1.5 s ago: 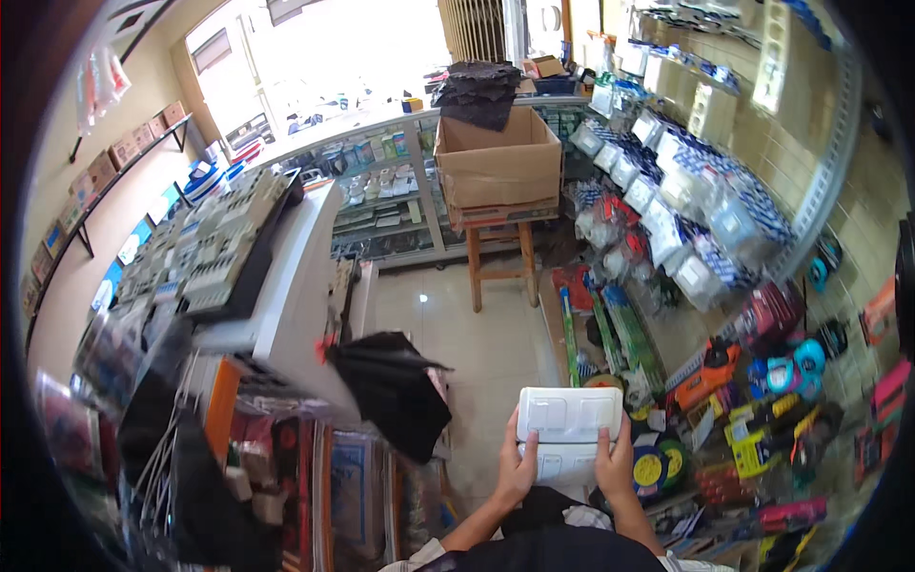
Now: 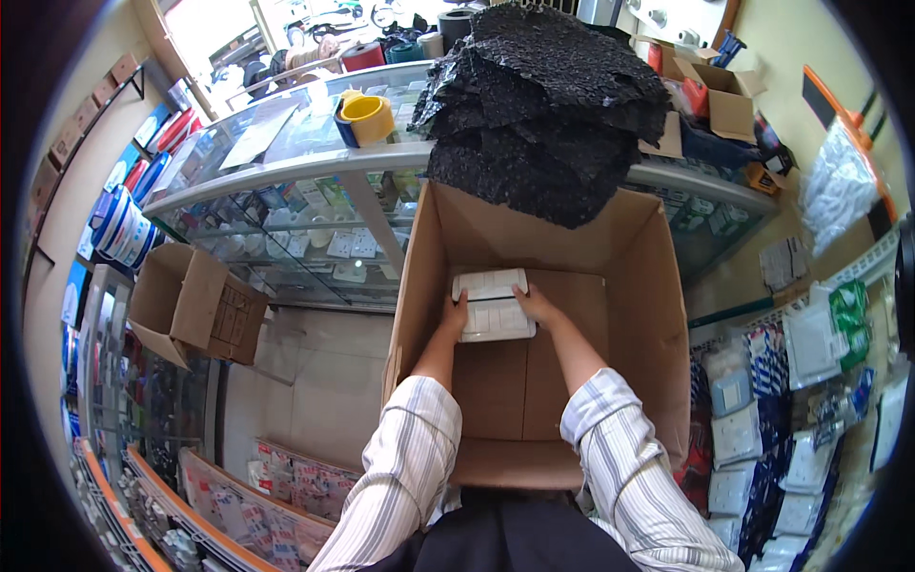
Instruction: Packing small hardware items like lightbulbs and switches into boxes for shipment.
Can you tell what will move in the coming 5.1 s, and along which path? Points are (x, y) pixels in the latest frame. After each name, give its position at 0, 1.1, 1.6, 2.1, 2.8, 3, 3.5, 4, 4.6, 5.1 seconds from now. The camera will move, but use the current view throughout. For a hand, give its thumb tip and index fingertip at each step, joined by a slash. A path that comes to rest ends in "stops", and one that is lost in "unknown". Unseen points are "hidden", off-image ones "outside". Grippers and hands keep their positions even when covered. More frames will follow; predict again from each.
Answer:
bunch of white wrapped switches: (493, 305) (533, 363) hidden hidden hidden hidden hidden hidden hidden hidden
left hand: (467, 288)/(452, 292) (682, 330)/(695, 311) outside (544, 570)/(550, 562) outside outside outside unknown
right hand: (510, 286)/(523, 284) (617, 355)/(616, 335) outside outside outside outside unknown

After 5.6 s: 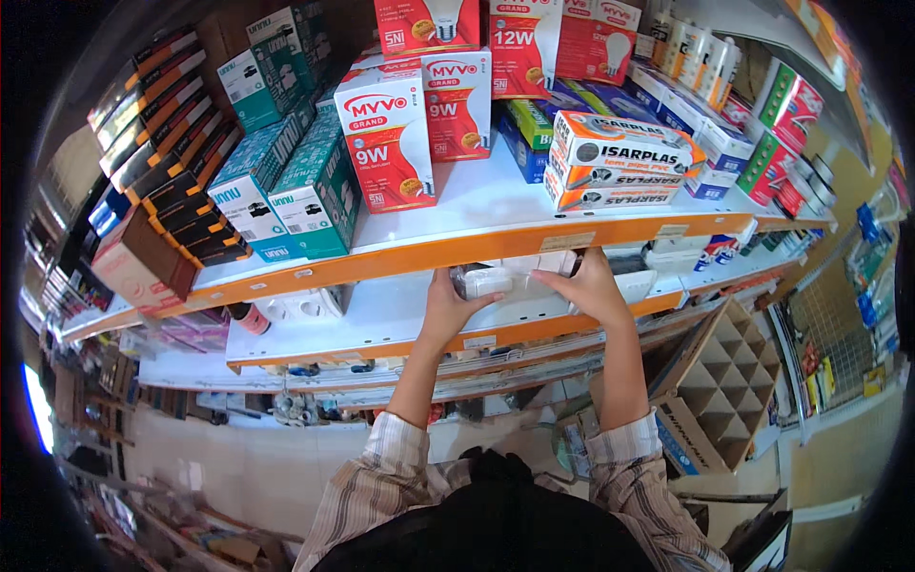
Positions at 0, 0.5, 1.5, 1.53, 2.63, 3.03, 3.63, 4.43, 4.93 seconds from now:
bunch of white wrapped switches: (515, 272) (500, 294) (165, 503) (163, 501) (78, 428) (71, 397) hidden (75, 408) (84, 414)
left hand: (500, 296)/(467, 257) (481, 327)/(436, 284) (195, 528)/(172, 530) (191, 525)/(170, 528) (85, 442)/(84, 446) (74, 407)/(73, 410) unknown
right hand: (533, 280)/(558, 234) (527, 325)/(551, 259) (166, 470)/(163, 456) (163, 468)/(161, 455) (81, 411)/(83, 411) (74, 381)/(78, 382) (54, 384)/(55, 384) (72, 400)/(76, 401) (79, 406)/(83, 405)

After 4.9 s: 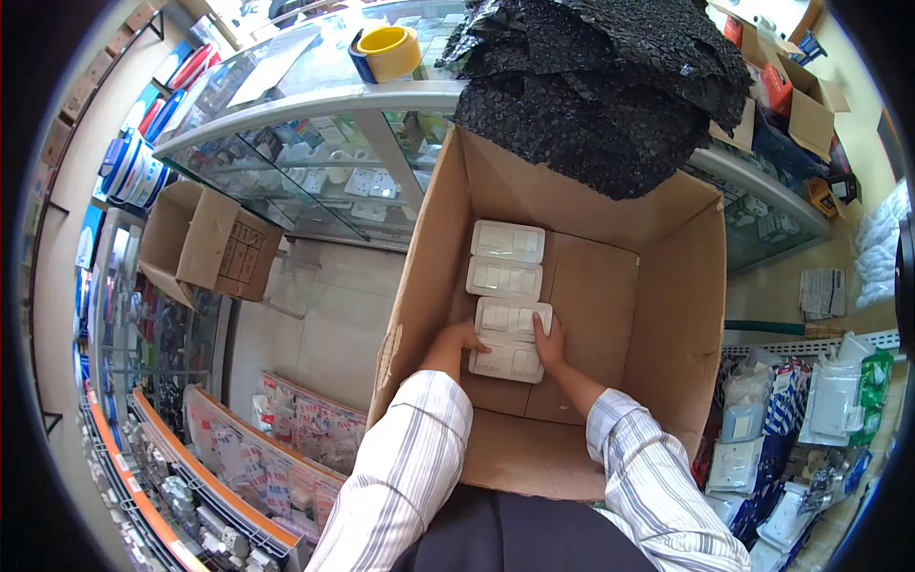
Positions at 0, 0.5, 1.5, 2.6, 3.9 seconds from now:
white paper sheet: (272, 64) (272, 64) (272, 64) (227, 76) (219, 39)
black bubble wrap sheet: (608, 50) (608, 50) (608, 50) (608, 50) outside
left hand: (487, 353)/(474, 325) (533, 261)/(536, 226) (254, 144)/(257, 131) (226, 108)/(229, 94) outside
right hand: (534, 316)/(542, 309) (539, 297)/(558, 289) (377, 79)/(394, 44) (565, 5)/outside unknown

